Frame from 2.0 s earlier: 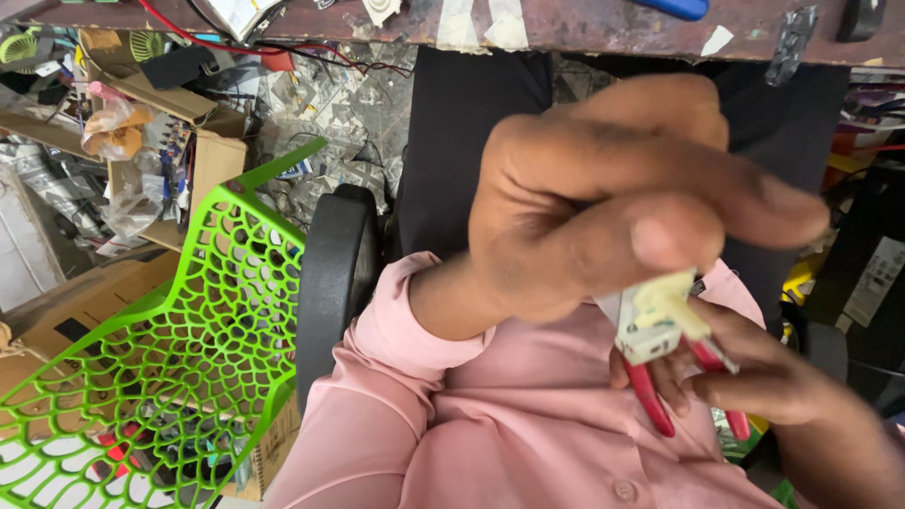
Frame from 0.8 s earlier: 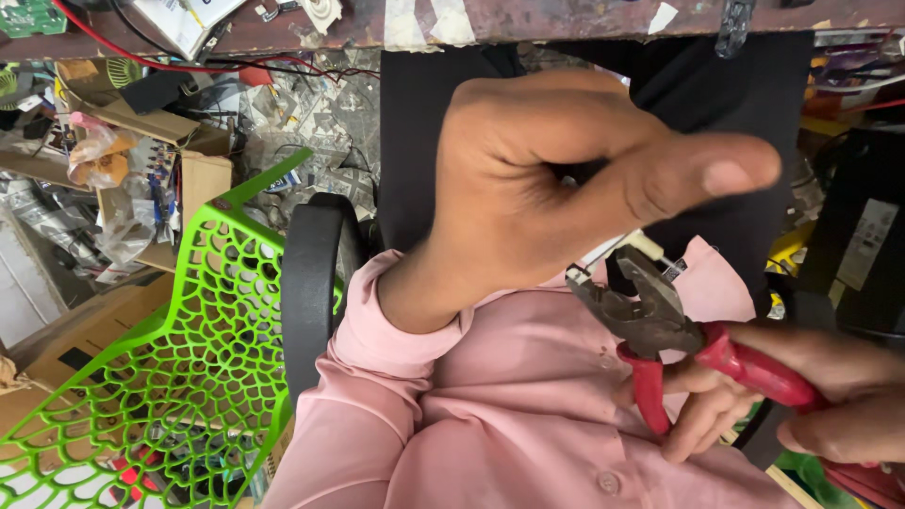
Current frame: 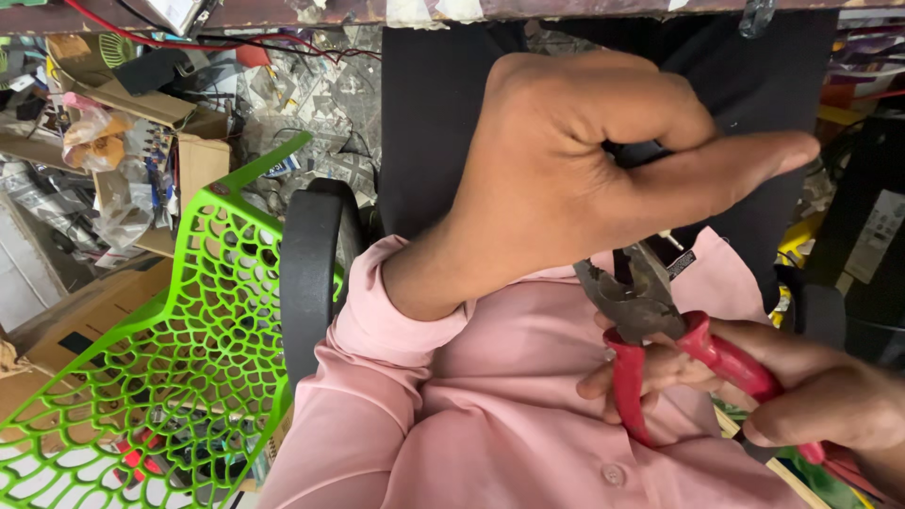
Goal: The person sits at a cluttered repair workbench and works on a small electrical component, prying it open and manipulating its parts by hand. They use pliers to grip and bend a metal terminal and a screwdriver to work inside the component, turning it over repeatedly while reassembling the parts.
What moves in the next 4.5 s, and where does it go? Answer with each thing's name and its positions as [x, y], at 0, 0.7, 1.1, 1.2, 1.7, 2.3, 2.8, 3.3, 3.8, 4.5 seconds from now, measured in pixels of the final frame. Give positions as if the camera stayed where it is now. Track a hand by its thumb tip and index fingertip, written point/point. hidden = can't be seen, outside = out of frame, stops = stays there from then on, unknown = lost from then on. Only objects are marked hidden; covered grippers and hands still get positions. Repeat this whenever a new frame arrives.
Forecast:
small electrical component with metal bracket and cream shaft: [636, 163] [638, 153] [641, 153] [640, 153] [638, 153] [622, 138] [596, 156] [599, 160] [614, 217] [607, 184]
left hand: [785, 154]/[662, 175] [789, 154]/[673, 175] [788, 153]/[676, 174] [790, 152]/[678, 172] [800, 142]/[672, 177] [771, 115]/[667, 161] [606, 37]/[638, 41] [598, 39]/[635, 64] [704, 109]/[633, 193] [772, 201]/[710, 191]
right hand: [787, 454]/[646, 381] [752, 443]/[638, 386] [739, 443]/[629, 390] [737, 442]/[626, 385] [741, 432]/[629, 363] [734, 424]/[623, 350] [751, 433]/[615, 352] [758, 441]/[620, 351] [753, 437]/[626, 355] [748, 439]/[658, 357]

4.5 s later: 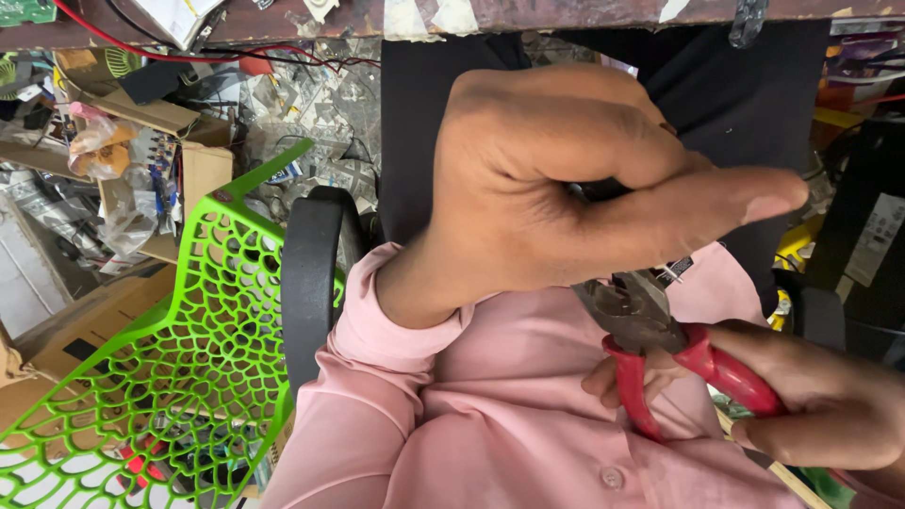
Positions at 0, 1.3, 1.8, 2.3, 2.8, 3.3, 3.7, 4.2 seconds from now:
small electrical component with metal bracket and cream shaft: [601, 192] [620, 207] [634, 196] [599, 132] [589, 100] [579, 88] [568, 86] [602, 72]
red-handled pliers: [660, 353] [653, 353] [650, 350] [634, 302] [628, 287] [622, 278] [620, 270] outside
left hand: [760, 208]/[700, 199] [770, 216]/[643, 236] [780, 190]/[676, 211] [740, 111]/[641, 136] [719, 79]/[630, 119] [707, 69]/[629, 112] [685, 57]/[616, 104] outside
right hand: [748, 443]/[657, 362] [760, 445]/[630, 375] [749, 441]/[645, 364] [720, 389]/[605, 301] [714, 368]/[588, 273] [713, 364]/[585, 265] [708, 353]/[590, 267] outside

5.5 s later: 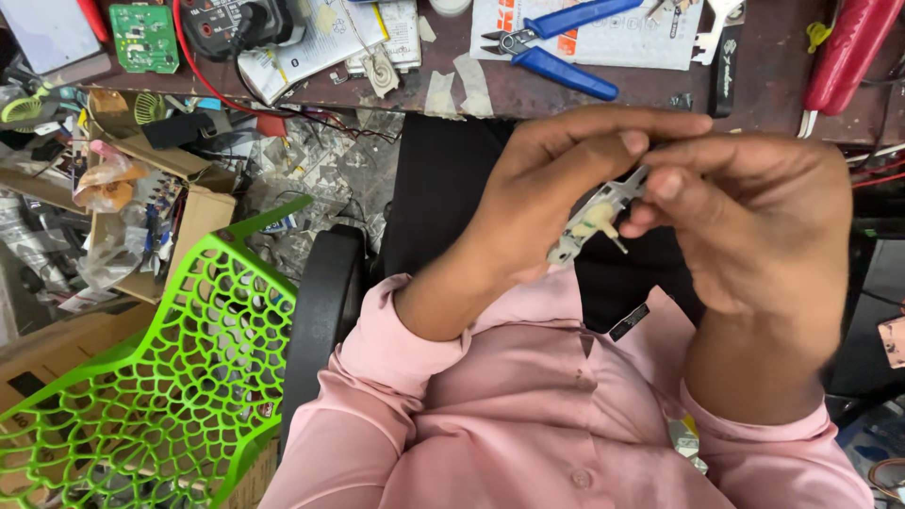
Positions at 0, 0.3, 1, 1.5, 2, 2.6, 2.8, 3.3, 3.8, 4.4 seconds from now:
small electrical component with metal bracket and cream shaft: [597, 215] [603, 217] [633, 222] [658, 231] [655, 245] [621, 253] [614, 247] [610, 250] [610, 257] [579, 196]
left hand: [629, 142]/[677, 136] [638, 146]/[684, 141] [612, 167]/[650, 116] [589, 261]/[651, 129] [607, 271]/[669, 133] [600, 230]/[674, 168] [590, 202]/[660, 171] [585, 203]/[627, 199] [586, 211]/[631, 215] [540, 179]/[552, 164]
right hand: [669, 174]/[658, 168] [666, 175]/[661, 190] [682, 188]/[674, 184] [705, 215]/[682, 189] [712, 232]/[686, 197] [694, 228]/[688, 203] [699, 209]/[689, 178] [695, 222]/[690, 189] [690, 236]/[691, 204] [648, 229]/[637, 220]

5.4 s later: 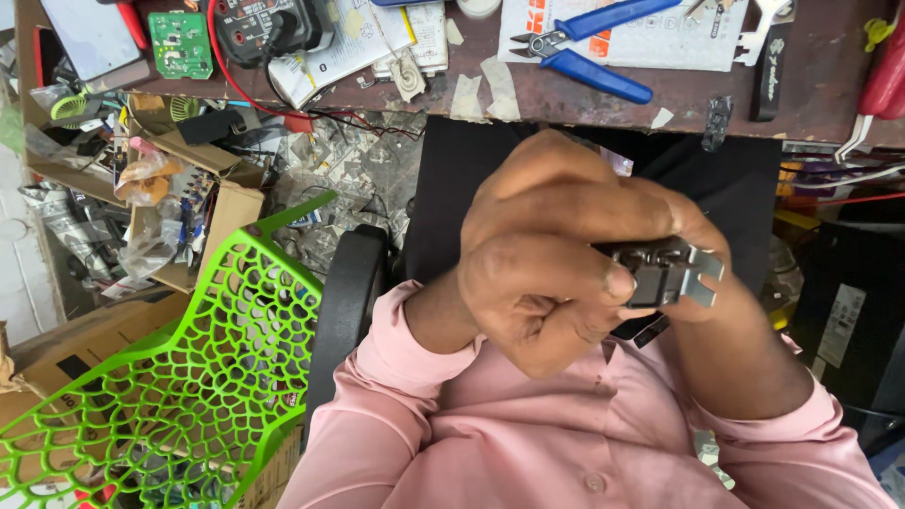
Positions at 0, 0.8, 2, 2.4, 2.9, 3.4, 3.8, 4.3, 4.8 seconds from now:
small electrical component with metal bracket and cream shaft: [662, 273] [600, 155] [582, 164] [592, 202] [595, 194] [645, 215] [606, 229] [598, 233] [591, 238]
yellow-handled screwdriver: hidden hidden [691, 230] [668, 264] hidden hidden hidden [668, 284] [691, 303]
left hand: [636, 287]/[621, 265] [565, 156]/[598, 133] [625, 141]/[612, 90] [636, 196]/[614, 156] [648, 186]/[626, 184] [668, 212]/[643, 152] [517, 193]/[624, 176] [502, 204]/[613, 187] [501, 211]/[613, 193]
right hand: [634, 217]/[618, 229] outside [677, 241]/[686, 197] [663, 284]/[660, 237] [642, 273]/[652, 231] [676, 271]/[692, 238] [647, 290]/[654, 254] [656, 296]/[660, 260] [679, 309]/[687, 279]

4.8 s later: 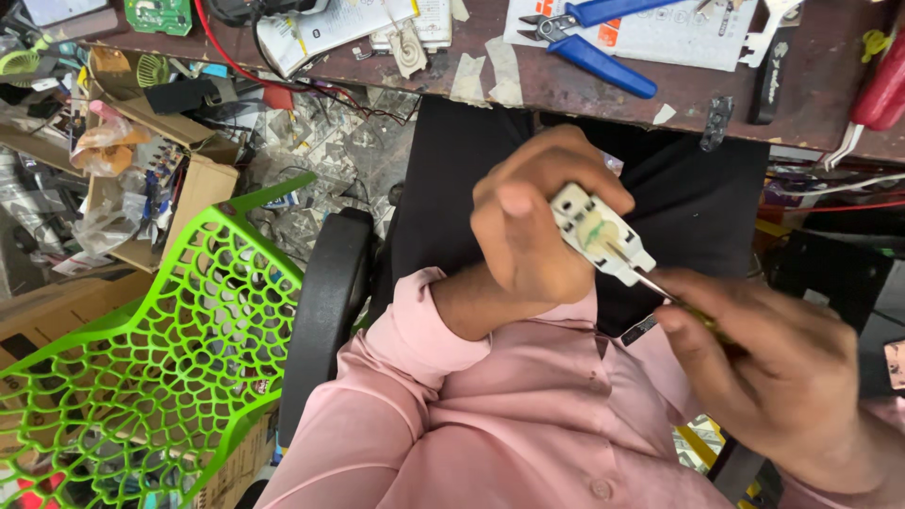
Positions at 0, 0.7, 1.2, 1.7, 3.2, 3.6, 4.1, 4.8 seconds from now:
small electrical component with metal bracket and cream shaft: [597, 233] [624, 231] [636, 235] [648, 245] [654, 241] [653, 244] [730, 265] [691, 249]
yellow-handled screwdriver: [682, 304] [695, 289] [700, 287] [707, 300] [701, 300] [702, 295] [821, 247] [767, 315]
left hand: [508, 199]/[618, 189] [562, 275]/[610, 146] [606, 300]/[641, 179] [628, 346]/[663, 185] [683, 314]/[682, 177] [693, 301]/[698, 176] [745, 306]/[720, 245] [702, 304]/[693, 217]
right hand: [669, 310]/[679, 280] [619, 268]/[669, 210] [628, 264]/[675, 213] [646, 259]/[684, 219] [664, 255]/[685, 215] [654, 252]/[678, 211] [690, 259]/[708, 208] [682, 281]/[745, 230]

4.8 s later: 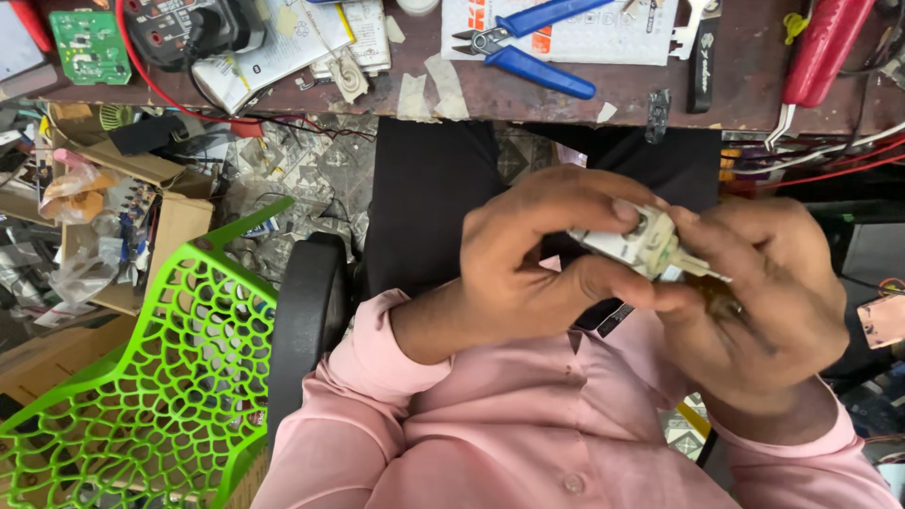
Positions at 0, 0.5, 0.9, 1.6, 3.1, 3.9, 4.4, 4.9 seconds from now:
small electrical component with metal bracket and cream shaft: [636, 243] [641, 238] [615, 223] [624, 223] [613, 238] [625, 245] [618, 248] [618, 237]
yellow-handled screwdriver: [717, 298] [706, 311] [699, 302] [671, 336] [721, 203] [702, 207] [722, 206] [705, 206]
left hand: [648, 296]/[628, 214] [621, 268]/[616, 217] [574, 212]/[592, 195] [574, 215]/[596, 193] [613, 181]/[613, 206] [623, 204]/[622, 202] [676, 298]/[646, 193] [668, 305]/[631, 194]
right hand: [637, 273]/[688, 218] [607, 293]/[681, 210] [596, 302]/[647, 206] [593, 297]/[656, 221] [678, 202]/[656, 216] [670, 196]/[648, 207] [686, 198]/[664, 220] [683, 191]/[653, 197]

